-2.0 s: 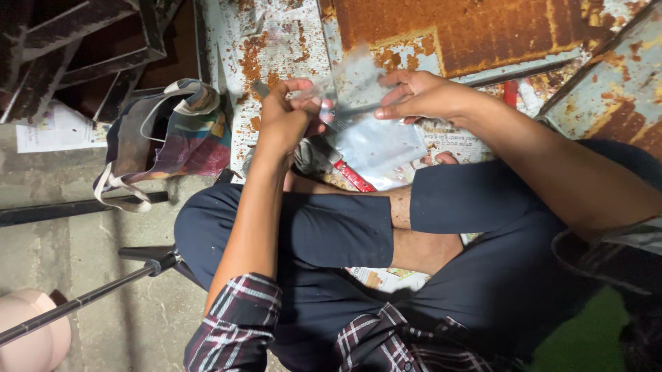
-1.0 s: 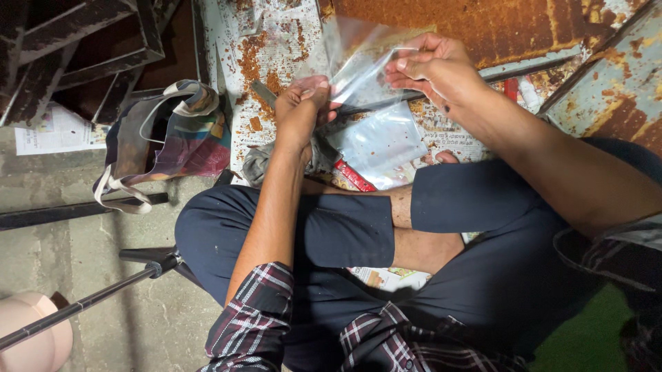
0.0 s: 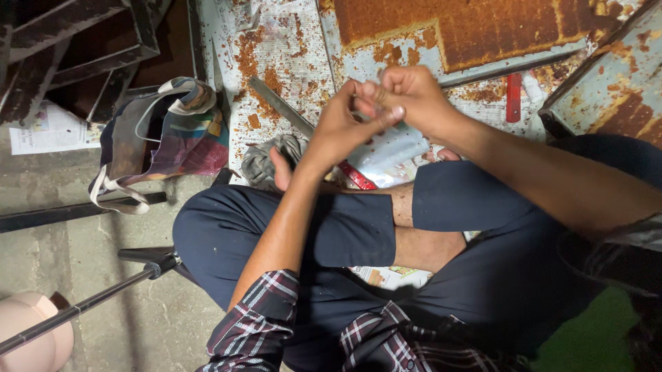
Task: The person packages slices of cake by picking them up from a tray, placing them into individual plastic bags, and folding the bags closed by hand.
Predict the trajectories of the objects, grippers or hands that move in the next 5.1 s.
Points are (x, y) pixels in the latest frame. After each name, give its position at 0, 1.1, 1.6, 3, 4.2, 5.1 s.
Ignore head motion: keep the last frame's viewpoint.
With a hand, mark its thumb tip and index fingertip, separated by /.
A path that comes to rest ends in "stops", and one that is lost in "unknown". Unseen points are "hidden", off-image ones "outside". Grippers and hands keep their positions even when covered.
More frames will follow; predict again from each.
clear plastic bag: (370, 109) (347, 102) (344, 108) (352, 129) (293, 70) (273, 113)
cake slice: hidden hidden hidden (361, 100) (295, 79) hidden
red-handled knife: (308, 131) (308, 131) (308, 131) (308, 131) (337, 123) (403, 151)
left hand: (391, 111)/(376, 103) (320, 88)/(322, 82) (327, 87)/(324, 78) (339, 84)/(340, 86) (257, 48)/(256, 44) (235, 62)/(234, 67)
right hand: (374, 84)/(389, 99) (411, 71)/(425, 69) (437, 83)/(460, 40) (358, 100)/(371, 76) (380, 130)/(379, 120) (421, 151)/(424, 125)

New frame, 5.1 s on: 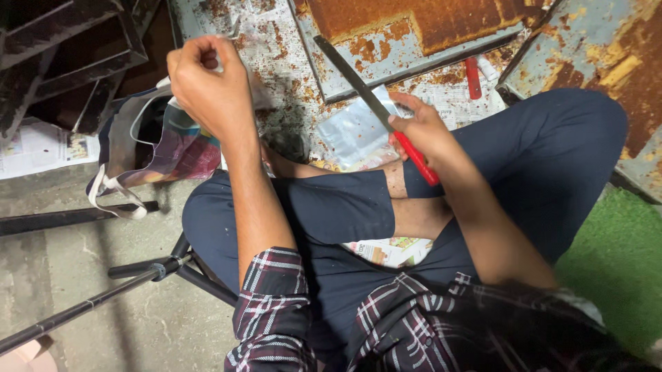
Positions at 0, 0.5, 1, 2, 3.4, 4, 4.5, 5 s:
clear plastic bag: (253, 88) (260, 58) (267, 74) (278, 71) (277, 72) (300, 76) (329, 59) (335, 18)
cake slice: hidden hidden (269, 90) (275, 87) (276, 86) (306, 90) (343, 74) (319, 32)
red-handled knife: (374, 105) (441, 94) (469, 74) (403, 89) (380, 97) (338, 100) stops
cake slice: hidden hidden hidden (414, 35) (384, 35) stops
cake slice: hidden hidden hidden (434, 33) (412, 35) stops
left hand: (217, 38)/(215, 45) (228, 43)/(227, 50) (242, 44)/(239, 49) (253, 48)/(249, 50) (254, 46)/(250, 51) (277, 43)/(278, 48) (299, 43)/(304, 51) (290, 35)/(329, 31)
right hand: (388, 122)/(386, 101) (431, 111)/(440, 94) (445, 90)/(474, 75) (393, 112)/(409, 85) (408, 128)/(388, 100) (346, 129)/(333, 74) (343, 51)/(349, 48) outside

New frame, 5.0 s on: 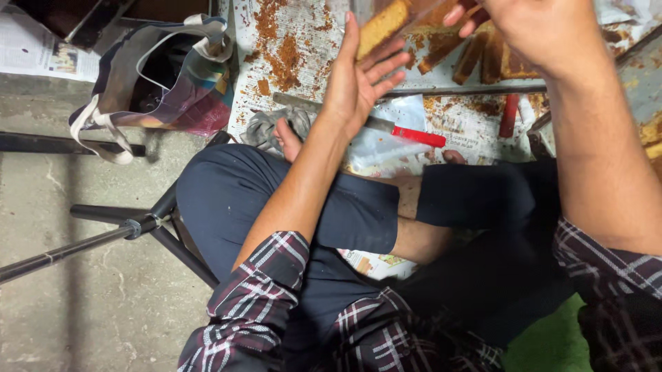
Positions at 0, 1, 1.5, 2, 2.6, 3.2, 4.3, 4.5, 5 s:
clear plastic bag: (403, 21) (415, 15) (422, 43) (424, 56) outside hidden hidden hidden hidden
cake slice: (381, 29) (410, 17) (412, 35) (409, 55) outside hidden hidden hidden hidden
left hand: (346, 20)/(387, 26) (371, 31)/(399, 30) (398, 36)/(407, 17) (385, 36)/(395, 25) (365, 59)/(369, 62) (370, 52)/(368, 52) (361, 135)/(342, 121) (380, 141)/(350, 126) (346, 112)/(334, 108)
right hand: outside outside (462, 28)/(449, 30) (474, 51)/(469, 46) outside (503, 41)/(506, 29) (426, 139)/(409, 123) stops

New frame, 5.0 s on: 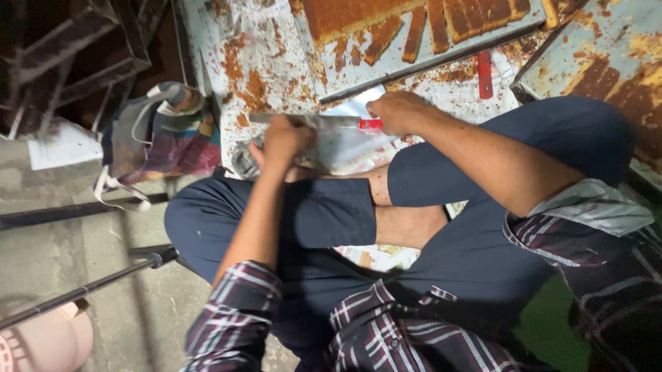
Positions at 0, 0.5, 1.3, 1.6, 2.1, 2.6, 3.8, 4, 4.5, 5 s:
clear plastic bag: (339, 139) (333, 132) (315, 84) (329, 77) (334, 101) (321, 116) (325, 91) (312, 89) (293, 84) (306, 103)
cake slice: (384, 38) (384, 38) (384, 38) (384, 38) (384, 38) (384, 38) (384, 38) (384, 38) (384, 38) (368, 39)
left hand: (311, 127)/(303, 127) (314, 100)/(303, 108) (274, 87)/(279, 86) (283, 90)/(284, 104) (294, 93)/(300, 102) (300, 98)/(297, 108) (302, 96)/(289, 101) (301, 97)/(293, 96) (324, 107)/(321, 101) (289, 92)/(287, 86)
right hand: (389, 127)/(376, 118) (332, 99)/(324, 62) (350, 71)/(346, 68) (355, 68)/(354, 76) (365, 85)/(365, 89) (324, 102)/(333, 105) (346, 77)/(364, 76) (328, 101)/(326, 90) (338, 138)/(310, 86) (367, 52)/(349, 43)

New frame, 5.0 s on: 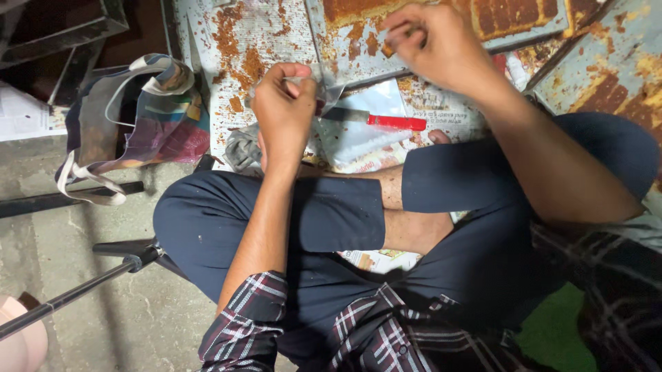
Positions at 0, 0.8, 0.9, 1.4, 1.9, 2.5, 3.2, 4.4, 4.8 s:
clear plastic bag: (323, 93) (322, 111) (322, 114) (306, 100) (267, 72) (256, 79) (365, 51) hidden hidden
cake slice: (385, 29) (360, 26) (350, 29) (300, 87) (317, 61) (267, 82) (336, 90) hidden hidden
left hand: (308, 80)/(306, 72) (302, 72)/(298, 69) (302, 72)/(300, 70) (293, 59)/(294, 55) (303, 56)/(300, 44) (319, 67)/(316, 51) (299, 58)/(298, 65) (334, 90)/(321, 87) (339, 132)/(310, 126)
right hand: (402, 44)/(381, 30) (376, 36)/outside (367, 45)/outside (321, 94)/(325, 49) (323, 85)/(336, 48) (334, 106)/(319, 87) (389, 43)/(361, 17) outside (383, 121)/(376, 109)

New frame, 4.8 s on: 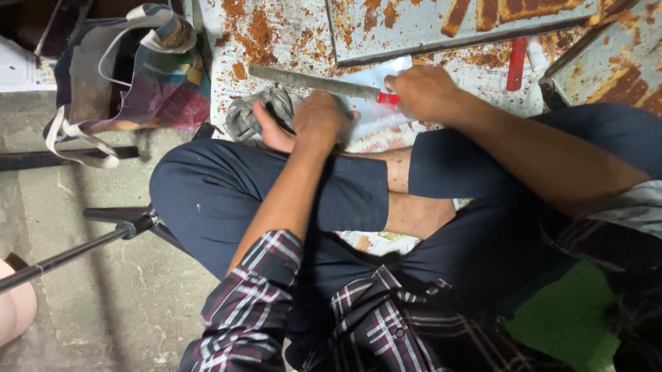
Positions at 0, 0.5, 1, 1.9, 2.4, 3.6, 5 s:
clear plastic bag: (370, 103) (370, 103) (370, 103) (370, 116) (384, 121) (352, 61) (329, 76)
left hand: (354, 112)/(325, 104) (322, 103)/(320, 101) (321, 110)/(314, 104) (320, 110)/(312, 107) (332, 96)/(323, 100) (340, 64)/(351, 35) (376, 62)/(349, 49)
right hand: (400, 105)/(393, 92) (415, 102)/(401, 92) (417, 103)/(408, 93) (417, 104)/(408, 97) (418, 106)/(409, 95) (390, 44)/(357, 58) (376, 59)/(389, 73)

